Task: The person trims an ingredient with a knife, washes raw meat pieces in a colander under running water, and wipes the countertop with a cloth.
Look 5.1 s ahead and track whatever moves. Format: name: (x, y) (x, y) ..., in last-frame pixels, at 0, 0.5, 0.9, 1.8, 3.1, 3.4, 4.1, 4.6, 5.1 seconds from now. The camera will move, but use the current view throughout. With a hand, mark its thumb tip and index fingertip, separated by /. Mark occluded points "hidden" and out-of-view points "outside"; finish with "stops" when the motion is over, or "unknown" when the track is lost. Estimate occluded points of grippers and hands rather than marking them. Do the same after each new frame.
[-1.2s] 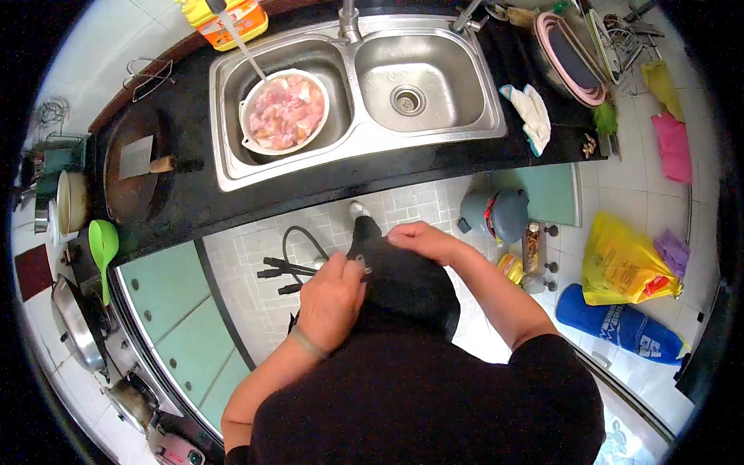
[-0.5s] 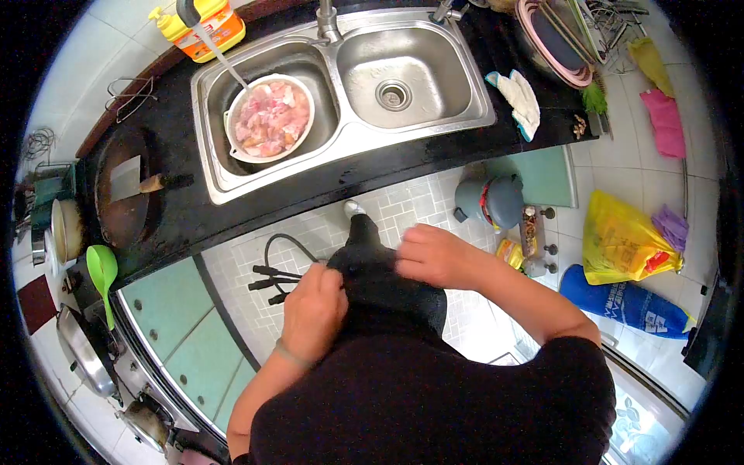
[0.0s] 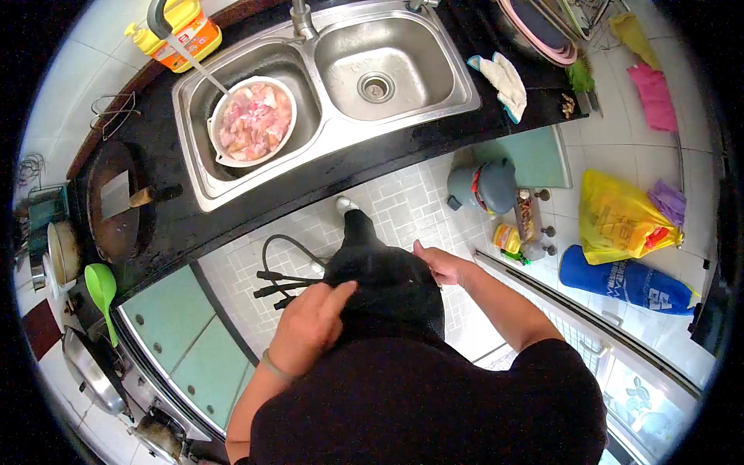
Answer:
black rectangular power bank: hidden hidden hidden (420, 300) (427, 290) (417, 266) (402, 262) (403, 265) (406, 292)
left hand: (334, 318)/(342, 306) (360, 323)/(383, 309) (362, 280)/(365, 253) (386, 335)/(416, 327) (399, 308)/(429, 269) (407, 277)/(409, 245) (397, 227)/(382, 237) (393, 284)/(399, 255) (399, 317)/(403, 254)
right hand: (411, 245)/(398, 261) (424, 237)/(402, 246) (409, 238)/(392, 248) (418, 235)/(405, 246) (406, 270)/(397, 273) (410, 261)/(398, 269) (427, 317)/(409, 256) (433, 291)/(410, 261) (428, 307)/(410, 263)

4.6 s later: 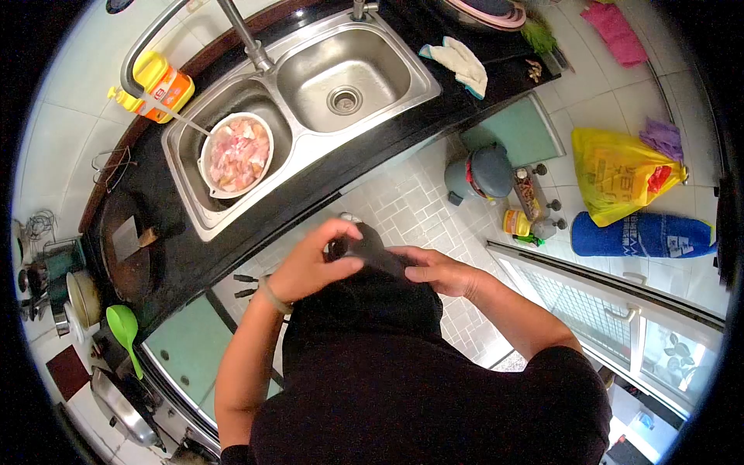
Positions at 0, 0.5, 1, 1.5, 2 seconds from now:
black rectangular power bank: (371, 252) (377, 278) (365, 281) (371, 273) (376, 254)
left hand: (358, 270)/(360, 242) (365, 300)/(358, 237) (342, 309)/(343, 257) (362, 281)/(350, 237) (364, 277)/(378, 217)
right hand: (406, 273)/(385, 250) (407, 292)/(387, 253) (415, 282)/(390, 247) (399, 290)/(382, 245) (400, 278)/(386, 253)

